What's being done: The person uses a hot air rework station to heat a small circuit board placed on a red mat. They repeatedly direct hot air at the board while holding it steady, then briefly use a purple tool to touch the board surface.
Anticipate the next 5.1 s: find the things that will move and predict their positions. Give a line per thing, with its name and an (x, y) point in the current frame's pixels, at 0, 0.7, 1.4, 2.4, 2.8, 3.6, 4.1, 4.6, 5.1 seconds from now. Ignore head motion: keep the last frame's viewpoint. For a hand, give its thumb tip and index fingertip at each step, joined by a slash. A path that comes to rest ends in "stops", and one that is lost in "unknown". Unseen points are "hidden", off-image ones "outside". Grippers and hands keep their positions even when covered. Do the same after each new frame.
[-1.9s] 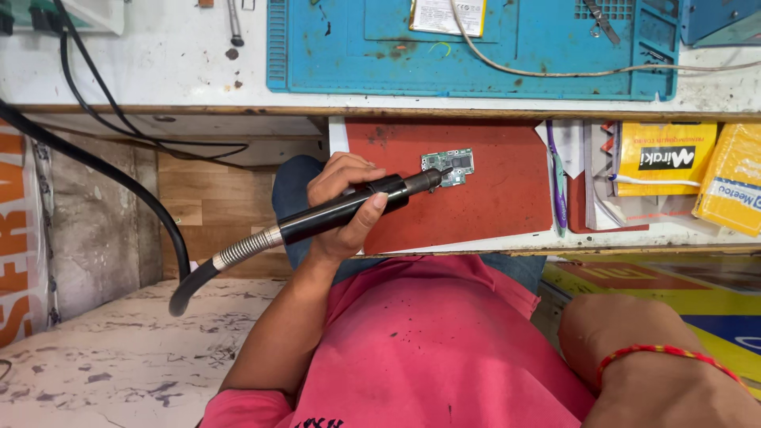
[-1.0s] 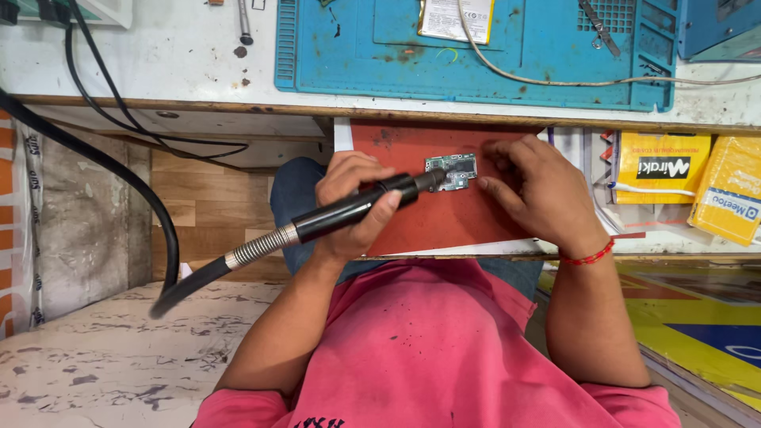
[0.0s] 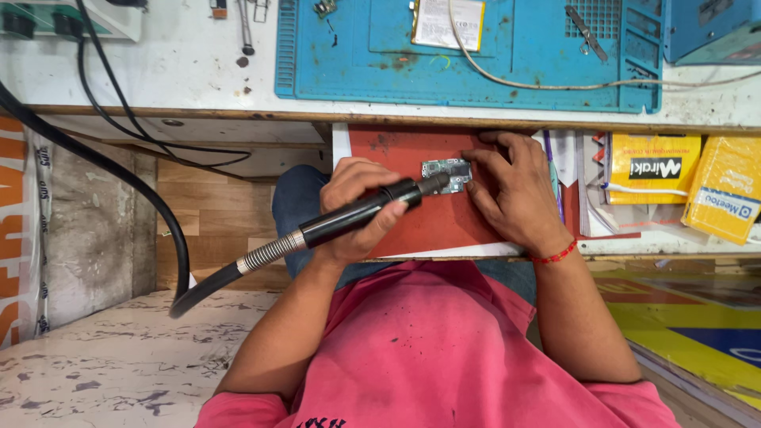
left hand: (405, 206)/(395, 183) (413, 222)/(405, 191) (408, 212)/(400, 182) (416, 216)/(407, 188) (396, 184)/(383, 161) (402, 202)/(396, 180) (406, 196)/(396, 174) (413, 198)/(400, 168) (415, 210)/(404, 180)

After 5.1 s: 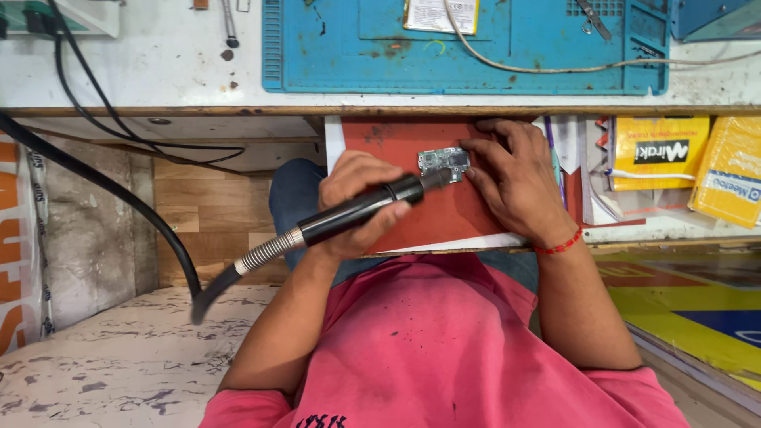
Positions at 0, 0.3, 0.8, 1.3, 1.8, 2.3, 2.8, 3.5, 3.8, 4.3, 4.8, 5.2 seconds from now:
black hot air gun handpiece: (363, 209) (369, 218) (356, 207) (350, 209) (346, 200) (353, 200) (358, 198) (368, 211) (375, 217) (372, 216) (368, 212) (367, 212)
left hand: (411, 207)/(399, 176) (414, 219)/(403, 185) (394, 197)/(385, 175) (389, 196)/(388, 177) (382, 185)/(376, 167) (397, 189)/(384, 161) (402, 189)/(385, 159) (414, 212)/(400, 174) (420, 216)/(404, 176) (416, 217)/(404, 179) (413, 212)/(399, 178) (409, 206)/(396, 172)
right hand: (470, 172)/(466, 144) (469, 175)/(465, 142) (470, 173)/(463, 145) (456, 187)/(458, 146) (462, 186)/(461, 145) (474, 179)/(471, 138) stops

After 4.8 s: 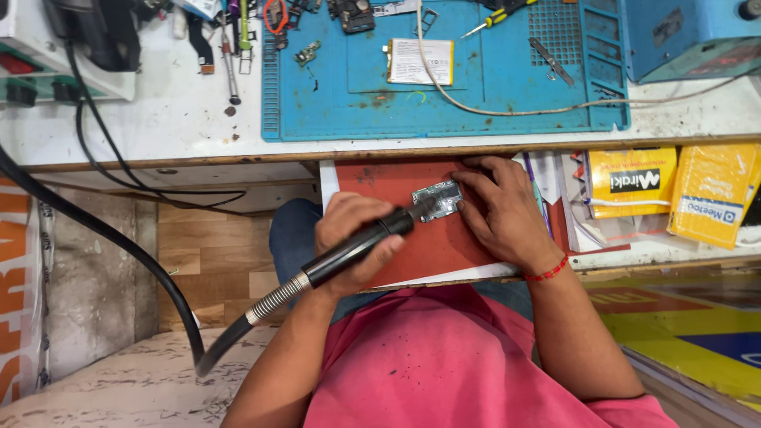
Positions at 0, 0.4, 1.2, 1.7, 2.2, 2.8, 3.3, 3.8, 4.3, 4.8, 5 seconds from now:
black hot air gun handpiece: (359, 246) (358, 246) (356, 244) (358, 244) (352, 242) (364, 253) (364, 252) (360, 253) (345, 253) (359, 250) (362, 252)
left hand: (402, 244)/(387, 212) (399, 238)/(384, 207) (398, 238)/(386, 209) (402, 238)/(387, 209) (394, 230)/(380, 203) (406, 254)/(397, 222) (405, 251)/(394, 218) (402, 245)/(389, 217) (385, 238)/(370, 213) (399, 242)/(384, 212) (407, 251)/(394, 220)

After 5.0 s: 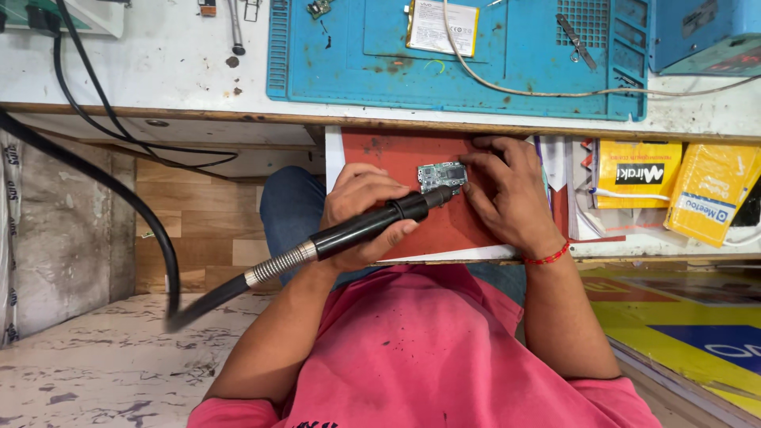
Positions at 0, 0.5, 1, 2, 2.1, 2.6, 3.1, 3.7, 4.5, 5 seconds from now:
black hot air gun handpiece: (370, 225) (372, 228) (362, 225) (358, 219) (353, 215) (353, 225) (364, 224) (365, 214) (372, 214) (366, 218)
left hand: (416, 226)/(404, 194) (417, 232)/(408, 198) (408, 223)/(398, 194) (399, 209)/(388, 183) (395, 202)/(385, 181) (394, 217)/(387, 194) (409, 221)/(401, 197) (406, 205)/(394, 183) (415, 212)/(401, 180) (413, 220)/(403, 189)
right hand: (469, 187)/(468, 157) (468, 186)/(465, 158) (469, 187)/(467, 158) (464, 200)/(459, 160) (465, 200)/(459, 161) (462, 199)/(457, 160) (463, 204)/(459, 162) (463, 201)/(460, 160) (476, 198)/(470, 161) (474, 194)/(468, 162)

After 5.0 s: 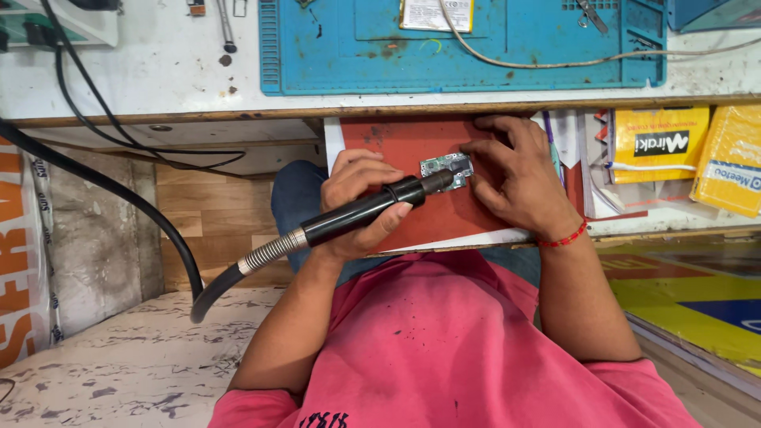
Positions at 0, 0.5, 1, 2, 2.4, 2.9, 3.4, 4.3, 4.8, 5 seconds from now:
black hot air gun handpiece: (364, 210) (387, 209) (375, 213) (359, 214) (352, 206) (353, 222) (352, 237) (328, 279) (232, 183) outside
small green circuit board: (448, 170) (450, 172) (448, 169) (445, 167) (449, 168) (449, 165) (448, 163) (440, 154) stops
left hand: (411, 209)/(399, 179) (429, 214)/(415, 173) (419, 211)/(406, 179) (404, 209)/(397, 186) (393, 190)/(382, 173) (397, 215)/(383, 188) (401, 219)/(384, 192) (430, 235)/(397, 205) (253, 197)/(278, 173) (68, 65)/(100, 32)
right hand: (476, 179)/(467, 147) (475, 179)/(467, 147) (476, 178)/(468, 148) (474, 175)/(468, 145) (475, 168)/(472, 140) (466, 181)/(463, 141) (466, 182)/(467, 138) (411, 239)/(403, 183) (458, 190)/(488, 146) (471, 198)/(497, 164)

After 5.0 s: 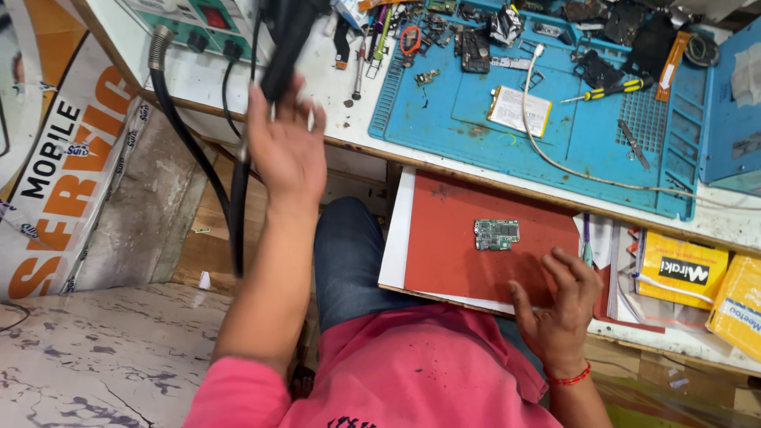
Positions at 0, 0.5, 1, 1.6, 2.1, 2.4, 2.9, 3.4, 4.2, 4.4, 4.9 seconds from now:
black hot air gun handpiece: (283, 53) (310, 27) (370, 39) stops
small green circuit board: (496, 234) (496, 234) (496, 234) (496, 234) (496, 234) (496, 234) (496, 234) (510, 238) (509, 243) (506, 244) (510, 239)
purple and teal toothbrush: (586, 247) (586, 247) (618, 223) (596, 259) (540, 280) (542, 263) (536, 257) (520, 256) (531, 266) (557, 248) (531, 258)
left hand: (250, 97)/(278, 81) (291, 61)/(319, 59) (496, 231)/(491, 185) (486, 256)/(481, 219) (487, 257)/(483, 246) (479, 249)/(482, 232) (482, 248)/(480, 230) (492, 261)/(487, 228) (492, 262)/(479, 227) stops
right hand: (515, 280)/(548, 256) (511, 268)/(532, 253) (595, 251)/(623, 242) (579, 287)/(586, 279) (527, 294)/(524, 282) (539, 287)/(533, 274) (528, 288)/(523, 260) (535, 299)/(518, 260) (541, 304)/(523, 263) (549, 299)/(530, 256) (539, 295)/(520, 258)

